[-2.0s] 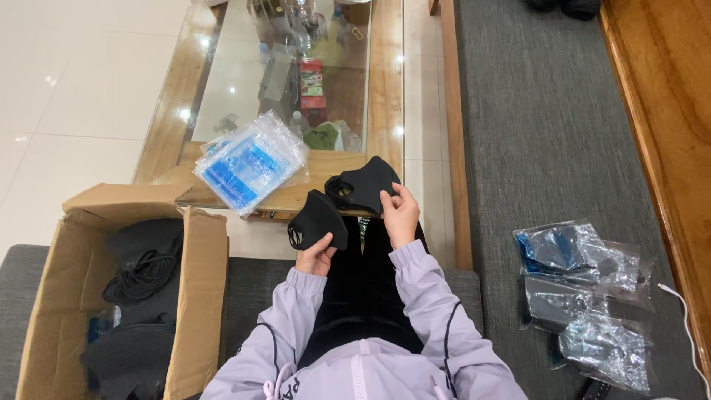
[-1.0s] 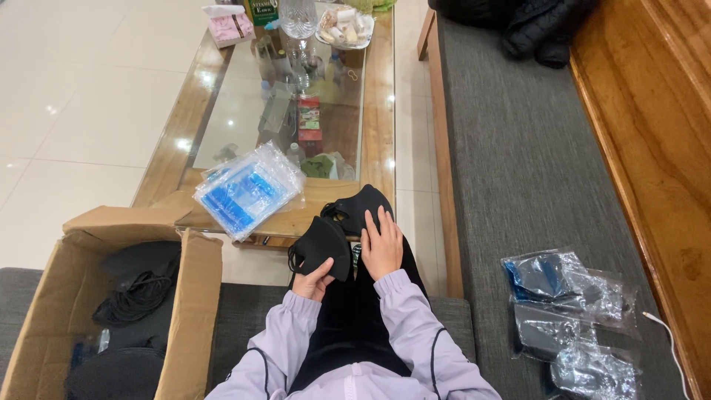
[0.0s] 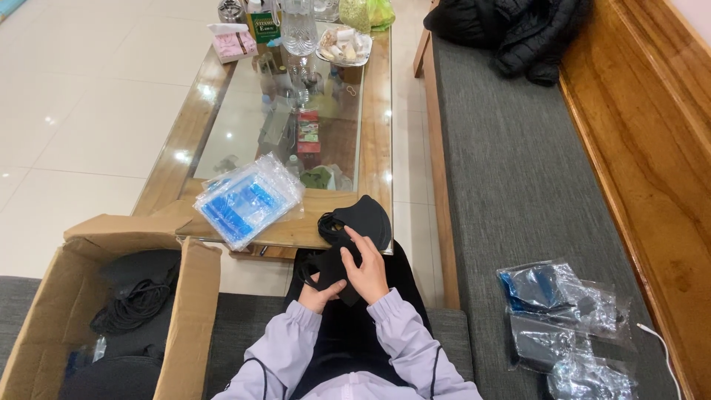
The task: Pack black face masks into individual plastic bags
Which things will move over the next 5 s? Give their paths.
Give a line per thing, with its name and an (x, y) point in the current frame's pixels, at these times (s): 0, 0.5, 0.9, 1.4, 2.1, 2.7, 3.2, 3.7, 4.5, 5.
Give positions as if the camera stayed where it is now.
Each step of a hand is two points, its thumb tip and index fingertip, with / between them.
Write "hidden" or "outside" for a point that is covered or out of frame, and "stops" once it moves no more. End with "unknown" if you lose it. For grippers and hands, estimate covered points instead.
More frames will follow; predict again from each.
small bunch of black face masks: (330, 272) (328, 271) (325, 267) (304, 260) (310, 268) (313, 253) (324, 256) (328, 259) (332, 266) (332, 272)
black face mask: hidden hidden hidden (325, 242) (327, 245) (360, 218) stops
left hand: (350, 280)/(341, 277) (351, 282)/(341, 281) (346, 279)/(337, 278) (329, 268)/(321, 261) (333, 267)/(322, 256) (323, 265)/(313, 256) (337, 267)/(325, 257) (339, 269)/(328, 261) (346, 272)/(337, 270) (349, 278)/(337, 282)
right hand: (343, 251)/(345, 227) (344, 249)/(342, 247) (337, 256)/(338, 245) (328, 268)/(327, 260) (339, 257)/(332, 253) (375, 234)/(382, 227) (360, 242)/(365, 220) (357, 244)/(362, 221) (347, 257)/(352, 230) (348, 252)/(345, 249)

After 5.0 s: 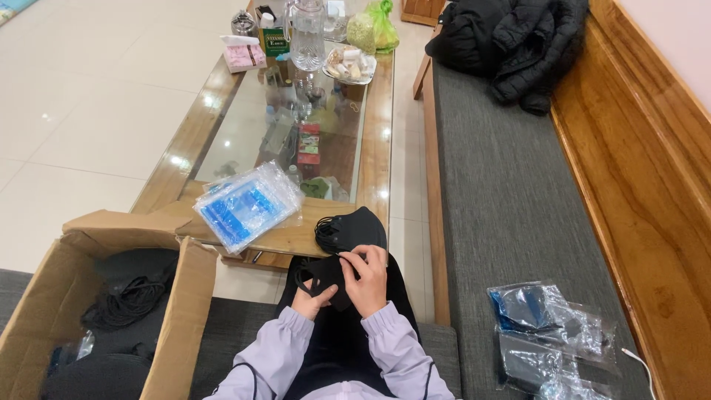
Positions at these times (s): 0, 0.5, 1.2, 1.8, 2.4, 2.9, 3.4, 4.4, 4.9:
small bunch of black face masks: (325, 277) (306, 267) (307, 270) (313, 267) (324, 271) (324, 272) (328, 278) (310, 266) (310, 265)
black face mask: hidden (328, 253) (332, 247) (360, 230) (361, 231) (361, 231) (361, 231) (361, 231) hidden
black face mask: hidden hidden hidden hidden hidden hidden hidden (328, 254) (357, 232)
left hand: (342, 284)/(330, 288) (326, 272)/(319, 269) (326, 276)/(314, 264) (326, 275)/(315, 268) (338, 281)/(326, 278) (339, 277)/(330, 274) (342, 287)/(333, 289) (333, 277)/(321, 271) (324, 276)/(313, 268)
right hand: (343, 257)/(341, 254) (330, 270)/(330, 264) (350, 250)/(352, 245) (371, 247)/(383, 232) (368, 244)/(375, 232) (344, 262)/(345, 250) (346, 260)/(344, 244) (337, 267)/(337, 260) (371, 246)/(377, 239)

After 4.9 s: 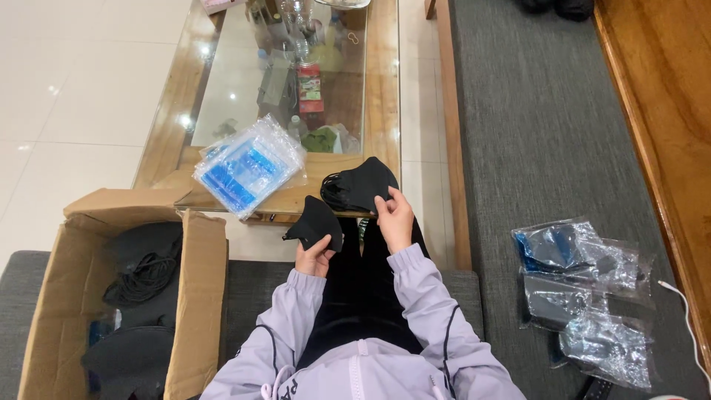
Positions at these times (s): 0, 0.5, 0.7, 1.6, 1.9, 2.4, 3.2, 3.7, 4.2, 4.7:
small bunch of black face masks: (315, 224) (319, 223) (320, 224) (329, 222) (334, 224) (332, 231) (316, 229) (313, 219) (321, 220) (326, 219)
black face mask: hidden hidden hidden hidden hidden hidden (327, 210) (351, 183) (364, 183) (360, 188)
left hand: (331, 234)/(319, 227) (337, 234)/(325, 228) (338, 233)/(325, 227) (349, 231)/(333, 233) (352, 231)/(336, 235) (355, 242)/(342, 240) (345, 237)/(332, 229) (332, 232)/(325, 227) (339, 233)/(331, 228) (345, 233)/(337, 228)
right hand: (378, 199)/(385, 190) (379, 201)/(390, 184) (381, 200)/(389, 180) (375, 199)/(377, 182) (373, 202)/(375, 185) (351, 220)/(347, 200) (342, 229)/(340, 223) (370, 194)/(374, 185) (381, 193)/(390, 179) (377, 192)/(378, 179)

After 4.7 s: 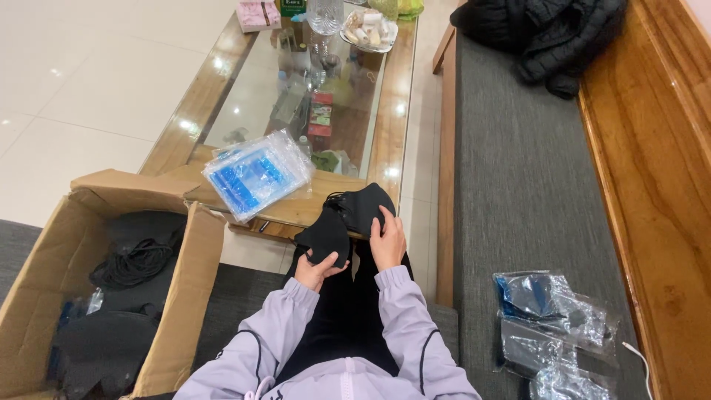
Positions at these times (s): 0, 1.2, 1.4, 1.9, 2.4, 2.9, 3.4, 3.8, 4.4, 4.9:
small bunch of black face masks: (325, 237) (319, 239) (317, 243) (359, 205) hidden hidden hidden hidden hidden hidden
left hand: (342, 252)/(334, 247) (338, 254)/(335, 253) (338, 255)/(334, 252) (337, 256)/(334, 244) (335, 254)/(333, 243) (330, 253)/(329, 242) (329, 254)/(329, 245) (333, 258)/(334, 251) (336, 218)/(337, 205) (354, 221)/(356, 202)
right hand: (377, 219)/(380, 207) (338, 246)/(339, 238) (338, 251)/(334, 244) (374, 214)/(381, 207) (416, 226)/(415, 217) (387, 248)/(386, 237) (427, 243)/(420, 238) (372, 220)/(400, 203) (364, 224)/(391, 213) (357, 228)/(381, 203)

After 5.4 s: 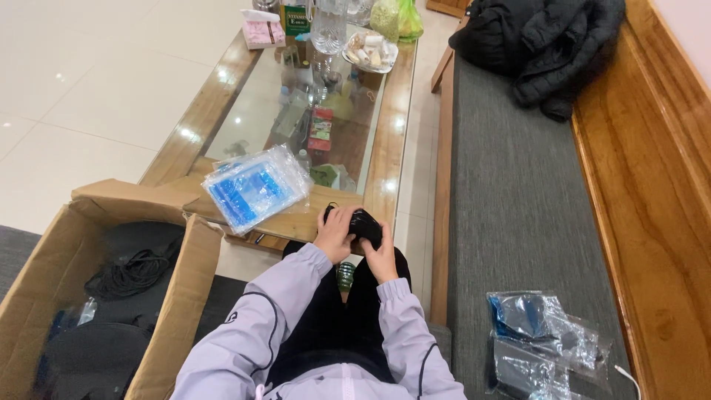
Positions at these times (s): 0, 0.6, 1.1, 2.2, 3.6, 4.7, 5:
stack of black face masks: (362, 226) (363, 228) (367, 230) (366, 228) (343, 245) (354, 245) (352, 245)
left hand: (354, 236)/(361, 208) (356, 244)/(363, 210) (357, 244)/(365, 210) (355, 239)/(363, 211) (343, 236)/(339, 233) (265, 219)/(266, 218) (264, 208)/(266, 203)
right hand: (362, 238)/(369, 224) (368, 239)/(375, 222) (365, 242)/(389, 211) (365, 239)/(375, 216) (348, 253)/(355, 242) (350, 250)/(360, 243) (348, 251)/(358, 246)

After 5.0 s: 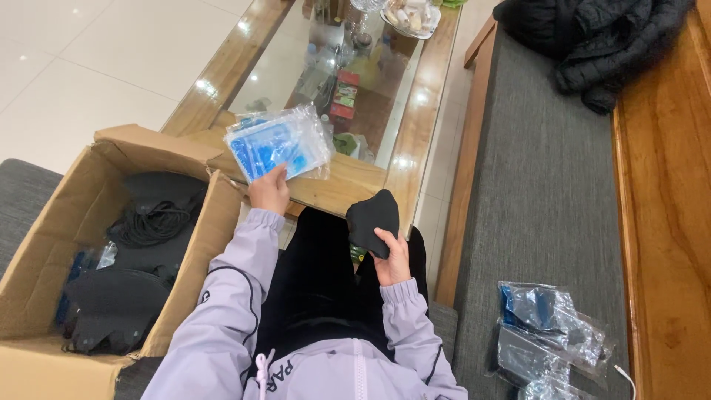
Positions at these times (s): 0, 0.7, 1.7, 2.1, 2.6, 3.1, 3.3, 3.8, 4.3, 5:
stack of black face masks: (372, 221) (372, 223) (402, 218) (395, 219) (399, 220) (394, 219) (377, 231) (381, 212) (377, 238) (362, 219)
clear plastic bag with blue print: (279, 146) (286, 150) (351, 191) (359, 185) (371, 191) (388, 191) (370, 204) (381, 211) (377, 239) (363, 220)
left hand: (284, 173)/(287, 167) (283, 170)/(281, 163) (373, 220)/(364, 210) (369, 209)/(367, 208) (379, 220)/(381, 219) (383, 227)/(362, 196) (371, 217)/(344, 191) (378, 229)/(375, 217) (349, 229)/(350, 202) (358, 220)/(356, 201)
right hand: (372, 228)/(383, 224) (372, 231)/(382, 228) (399, 225)/(420, 213) (390, 224)/(401, 218) (390, 216)/(398, 210) (390, 211)/(396, 213) (378, 224)/(383, 217) (390, 217)/(399, 202) (382, 242)/(393, 214) (357, 228)/(383, 204)

